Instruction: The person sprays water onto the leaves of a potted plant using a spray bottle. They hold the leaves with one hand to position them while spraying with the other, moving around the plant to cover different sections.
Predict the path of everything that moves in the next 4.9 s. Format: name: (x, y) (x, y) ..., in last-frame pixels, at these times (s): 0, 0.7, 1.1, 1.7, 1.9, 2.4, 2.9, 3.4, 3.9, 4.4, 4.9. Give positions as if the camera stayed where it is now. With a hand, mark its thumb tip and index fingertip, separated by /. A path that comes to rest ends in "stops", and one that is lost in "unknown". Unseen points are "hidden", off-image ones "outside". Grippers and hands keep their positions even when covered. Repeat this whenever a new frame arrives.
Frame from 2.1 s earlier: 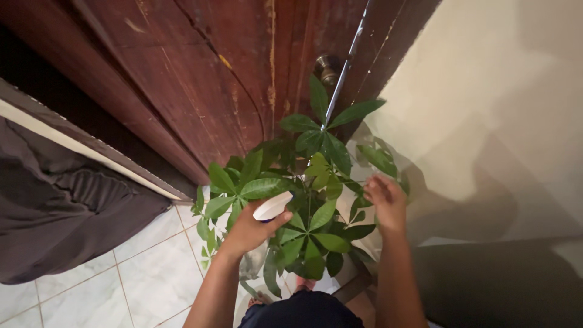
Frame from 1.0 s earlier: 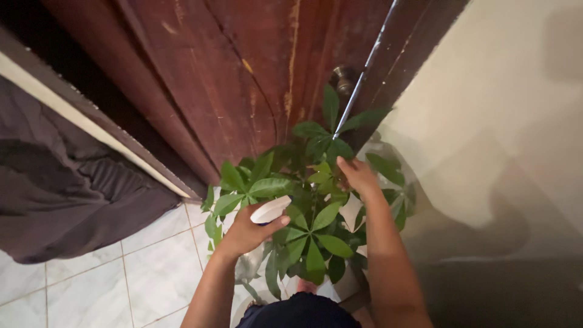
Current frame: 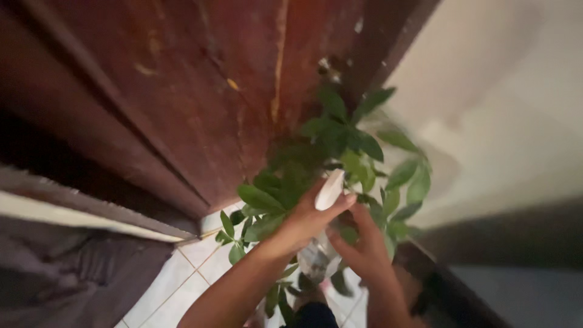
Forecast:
clear spray bottle with white trigger head: (320, 241) (371, 300) (369, 303) (383, 271) (382, 263) (373, 255) (373, 252) (373, 239) (373, 236) (384, 229) (394, 217)
left hand: (350, 199)/(345, 184) (383, 189)/(386, 199) (445, 199)/(425, 201) (459, 204)/(477, 198) (456, 201)/(476, 194) (452, 213)/(481, 198) (462, 195)/(479, 195) (463, 193)/(477, 200) (462, 198)/(477, 197) stops
right hand: (335, 233)/(345, 201) (440, 266)/(432, 255) (450, 282)/(437, 266) (429, 235)/(433, 240) (427, 228)/(429, 233) (415, 221)/(418, 229) (413, 220)/(418, 227) (413, 205)/(418, 214) (411, 201)/(416, 209) (424, 193)/(428, 204) (433, 183)/(440, 191)

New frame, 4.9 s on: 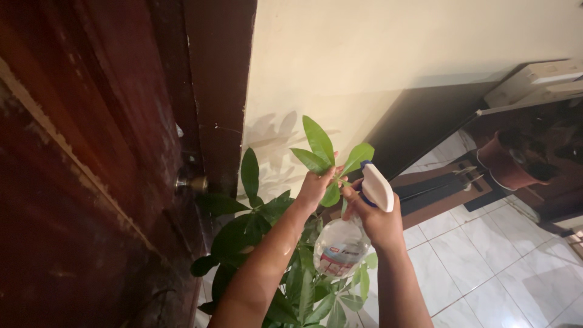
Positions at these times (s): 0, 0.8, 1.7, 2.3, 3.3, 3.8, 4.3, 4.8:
clear spray bottle with white trigger head: (346, 237) (344, 245) (344, 255) (346, 251) (364, 249) (369, 246) (369, 248) (364, 251)
left hand: (334, 168)/(337, 155) (335, 168)/(338, 154) (332, 166)/(334, 154) (335, 168)/(338, 157) (325, 172)/(330, 161) (326, 174)/(333, 164) (321, 174)/(327, 165) (319, 174)/(325, 165)
right hand: (344, 190)/(350, 190) (346, 200)/(348, 198) (344, 212)/(346, 211) (353, 210)/(353, 211) (384, 198)/(380, 201) (396, 197)/(390, 201) (393, 199)/(389, 202) (391, 201)/(386, 207)

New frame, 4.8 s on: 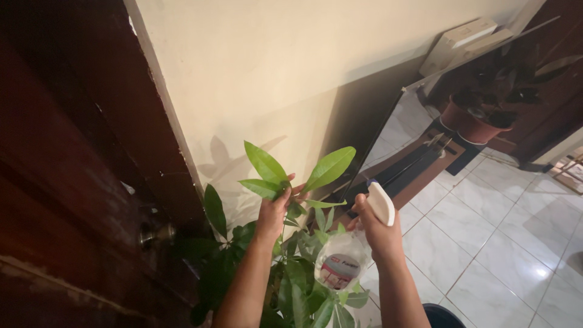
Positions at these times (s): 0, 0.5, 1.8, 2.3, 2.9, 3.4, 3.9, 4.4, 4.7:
clear spray bottle with white trigger head: (346, 251) (344, 275) (345, 304) (349, 304) (346, 306) (342, 292) (341, 288) (343, 290) (350, 297)
left hand: (288, 187)/(293, 176) (294, 173)/(298, 162) (303, 186)/(305, 187) (300, 185)/(300, 182) (301, 182)/(300, 181) (299, 194)/(301, 195) (298, 196)/(306, 195) (300, 203)/(300, 195) (299, 210)/(294, 198)
right hand: (358, 197)/(357, 203) (334, 223)/(336, 226) (327, 253)/(331, 256) (331, 253)/(334, 256) (329, 254)/(331, 256) (332, 244)/(333, 244) (332, 240)/(332, 238) (329, 238)/(331, 240) (329, 247)/(331, 243)

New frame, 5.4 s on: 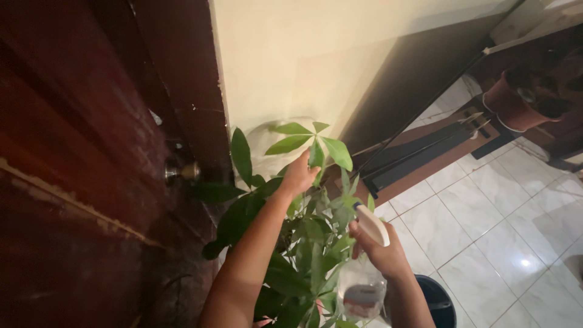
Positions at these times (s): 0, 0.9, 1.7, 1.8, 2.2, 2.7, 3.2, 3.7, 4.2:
clear spray bottle with white trigger head: (363, 278) (356, 292) (354, 305) (355, 304) (345, 274) (298, 249) (244, 242) (204, 253) (177, 261)
reddish-brown wooden door: (82, 210) (82, 210) (40, 228) (36, 229) outside outside outside outside outside
left hand: (319, 167)/(311, 146) (274, 219)/(273, 210) (252, 219)/(258, 213) (252, 220)/(258, 215) (198, 222)/(205, 219) (203, 206)/(208, 198) (218, 190)/(228, 186) (204, 197)/(219, 184) (188, 208)/(201, 200)
right hand: (350, 226)/(351, 229) (346, 252)/(345, 252) (339, 267)/(339, 268) (340, 266)/(339, 266) (337, 246)/(333, 244) (296, 231)/(294, 226) (246, 220)/(251, 213) (210, 229)/(219, 221) (182, 231)/(192, 231)

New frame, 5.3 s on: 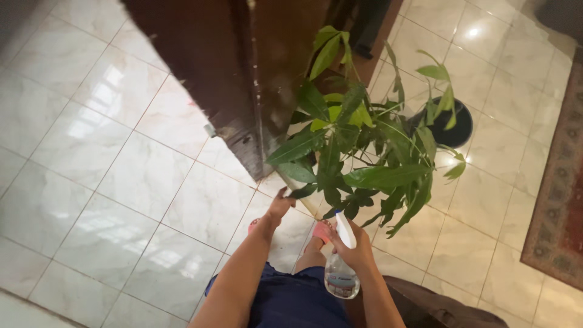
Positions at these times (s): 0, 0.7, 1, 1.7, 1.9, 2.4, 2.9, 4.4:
clear spray bottle with white trigger head: (343, 266) (340, 275) (343, 273) (348, 260) (348, 264) (353, 262) (339, 261) (330, 251)
left hand: (296, 200)/(289, 185) (310, 205)/(316, 198) (306, 207)/(315, 195) (308, 183)/(310, 181) (306, 190)/(306, 185) (296, 176)/(296, 169) (296, 174)/(303, 171) (295, 179)/(299, 173)
right hand: (327, 231)/(333, 230) (318, 242)/(323, 233) (318, 242)/(325, 238) (318, 229)/(324, 221) (316, 235)/(323, 227) (329, 222)/(338, 224) (310, 229)/(318, 219) (300, 220)/(310, 217)

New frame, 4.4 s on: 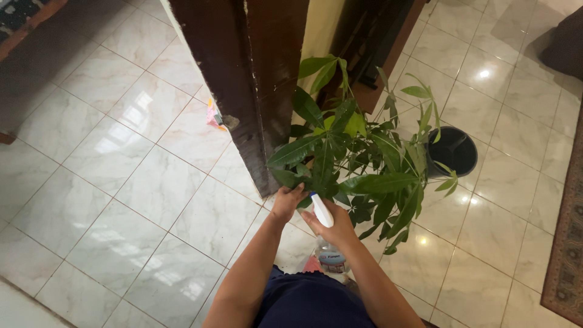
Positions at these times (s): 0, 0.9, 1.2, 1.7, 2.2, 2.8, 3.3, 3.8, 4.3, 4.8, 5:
clear spray bottle with white trigger head: (330, 246) (347, 254) (353, 257) (358, 267) (364, 268) (369, 271) (376, 272) (365, 259) (362, 257) (354, 245) (354, 243)
left hand: (301, 185)/(305, 180) (304, 192)/(301, 183) (303, 201)/(288, 194) (324, 195)/(326, 191) (319, 187)/(326, 182) (318, 183)/(324, 177) (317, 183)/(323, 176) (321, 196)/(325, 189) stops
right hand: (303, 214)/(312, 214) (330, 217)/(338, 218) (338, 219)/(345, 225) (337, 233)/(344, 236) (338, 235)/(346, 233) (341, 237)/(349, 237) (349, 236)/(356, 237) (340, 224)/(348, 222) (340, 218)/(349, 218) (331, 207)/(340, 206) (332, 205)/(341, 199)

